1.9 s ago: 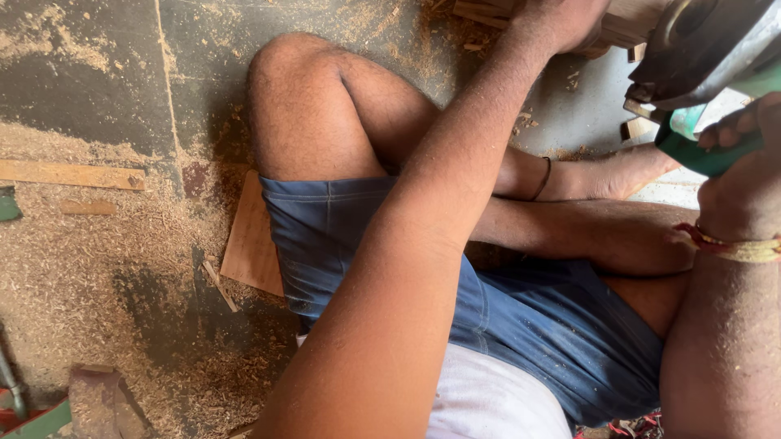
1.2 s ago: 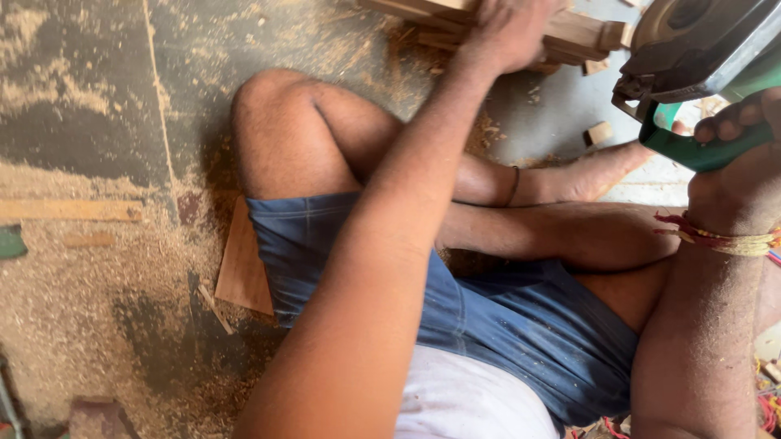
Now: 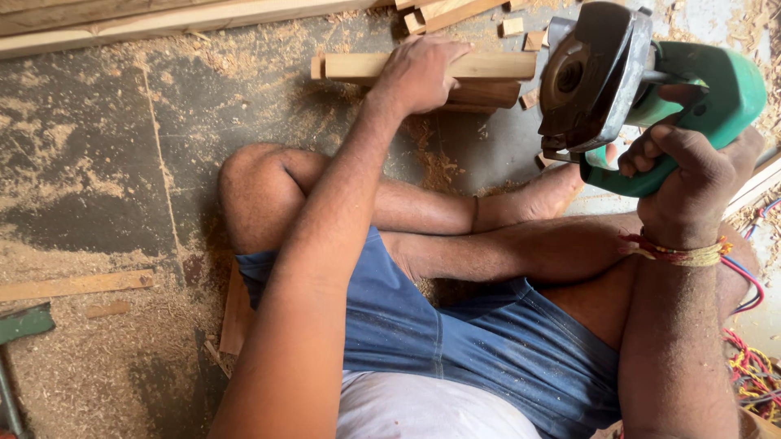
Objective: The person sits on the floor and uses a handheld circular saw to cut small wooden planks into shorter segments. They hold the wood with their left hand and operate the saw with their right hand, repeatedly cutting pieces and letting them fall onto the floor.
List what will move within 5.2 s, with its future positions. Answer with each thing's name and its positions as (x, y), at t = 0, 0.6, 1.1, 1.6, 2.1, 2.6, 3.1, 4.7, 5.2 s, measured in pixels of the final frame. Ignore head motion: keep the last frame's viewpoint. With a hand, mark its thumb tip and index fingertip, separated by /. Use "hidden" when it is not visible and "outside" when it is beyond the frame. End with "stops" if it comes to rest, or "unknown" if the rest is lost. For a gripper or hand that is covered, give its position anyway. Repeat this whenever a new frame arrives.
green handheld circular saw: (641, 95) (601, 94) (593, 92) (597, 88) (596, 85) (589, 85) (588, 85) (609, 90) (582, 90)
short pale wooden plank: (425, 67) (446, 64) (464, 64) (482, 64) (489, 64) (489, 64) (492, 63) (500, 73) (482, 69)
left hand: (454, 84)/(471, 47) (466, 73)/(476, 47) unknown
right hand: (670, 129)/(664, 97) (628, 133)/(625, 101) (626, 129)/(628, 100) (634, 131)/(632, 114) (633, 128)/(632, 120) (624, 128)/(625, 102) (631, 131)/(620, 114) (664, 139)/(654, 145) (654, 100)/(629, 96)

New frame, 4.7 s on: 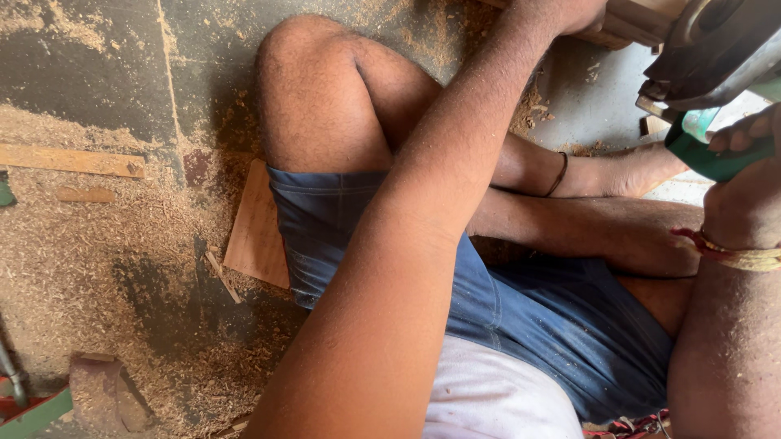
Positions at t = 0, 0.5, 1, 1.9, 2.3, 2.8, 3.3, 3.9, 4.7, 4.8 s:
green handheld circular saw: (727, 63) (727, 61) outside outside outside outside outside outside outside outside
short pale wooden plank: (613, 12) (595, 0) outside outside outside outside outside (579, 1) stops
short brown wooden plank: hidden hidden hidden (685, 43) (685, 43) (685, 43) (685, 43) (685, 43) (682, 57) (688, 62)
right hand: (770, 138)/(753, 143) outside outside outside outside outside outside outside outside outside

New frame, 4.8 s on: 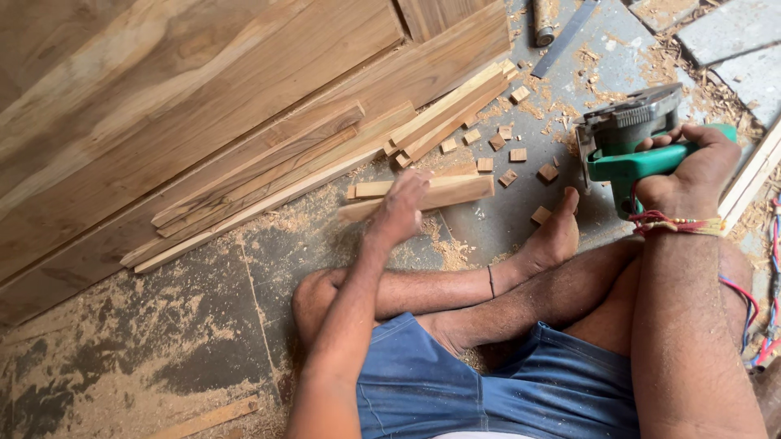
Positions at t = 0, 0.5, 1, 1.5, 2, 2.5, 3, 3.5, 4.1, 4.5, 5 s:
green handheld circular saw: (642, 146) (635, 140) (539, 152) (505, 175) (498, 165) (497, 167) (508, 159) (518, 154) (533, 156) (535, 152) (565, 141)
short brown wooden plank: (417, 200) (404, 183) (385, 189) (401, 185) (401, 176) (403, 178) (412, 174) (429, 170) (436, 171) (450, 164) (453, 164)
left hand: (408, 206)/(430, 182) (431, 198)/(438, 157) (422, 180)/(430, 158) (446, 173)/(448, 164) (446, 160)/(452, 157) (446, 163)/(452, 156) (459, 149)/(457, 143) (463, 149)/(468, 145) (464, 146)/(469, 150) (475, 151)/(475, 144) (478, 149)/(476, 144)
right hand: (692, 125)/(688, 130) (678, 115)/(683, 124) (558, 163)/(555, 145) (522, 187)/(518, 169) (523, 186)/(516, 167) (521, 188)/(516, 168) (543, 181)/(540, 178) (566, 180)/(563, 194) (584, 181)/(586, 194) (587, 176)/(586, 187) (626, 160)/(621, 173)

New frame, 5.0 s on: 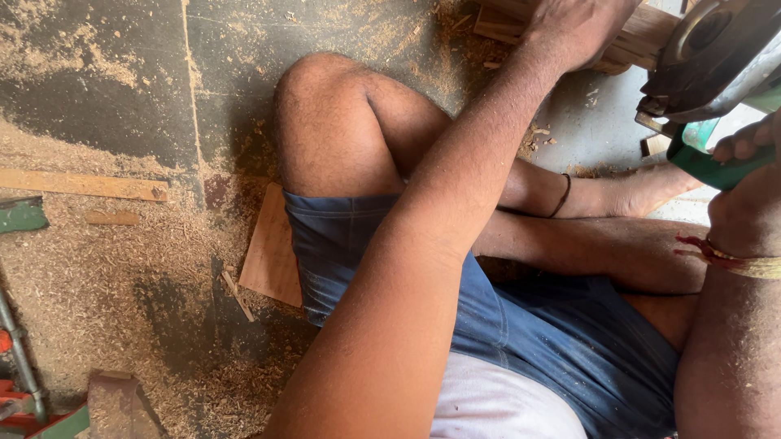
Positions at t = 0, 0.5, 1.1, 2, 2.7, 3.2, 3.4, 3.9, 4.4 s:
green handheld circular saw: (727, 71) (730, 61) outside outside outside outside outside outside outside
short brown wooden plank: (580, 16) (582, 15) outside outside outside (554, 2) (552, 1) stops
left hand: (616, 12)/outside outside/(608, 2) (620, 12)/outside outside (523, 8)/outside (501, 12)/outside (516, 28)/outside (570, 5)/outside (580, 10)/outside
right hand: (773, 138)/(750, 149) outside/(769, 122) outside outside outside outside outside outside outside

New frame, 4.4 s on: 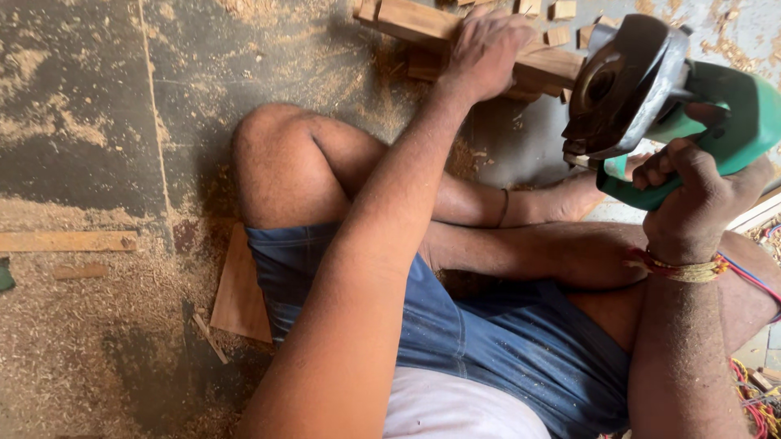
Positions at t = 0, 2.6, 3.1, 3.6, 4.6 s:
green handheld circular saw: (661, 107) (647, 92) (655, 91) (660, 81) (780, 121)
short brown wooden plank: (473, 43) hidden hidden (514, 53) (482, 49)
right hand: (684, 154)/(690, 115) (695, 153)/(683, 164) (710, 151)/(692, 161) (711, 135)/(699, 147) outside

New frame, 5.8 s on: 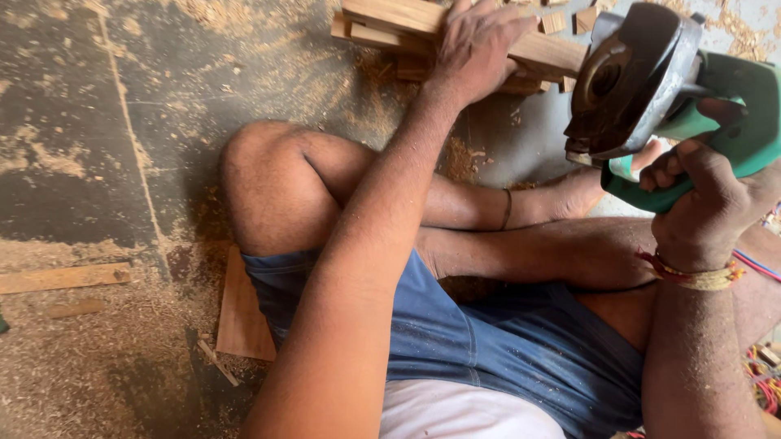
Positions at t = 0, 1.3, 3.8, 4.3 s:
short brown wooden plank: (470, 34) (492, 36) hidden hidden
left hand: (513, 66)/(531, 19) (505, 50)/(534, 23) unknown
right hand: (697, 156)/(700, 117) (704, 162)/(701, 127) (710, 151)/(695, 168) (713, 137)/(696, 154)

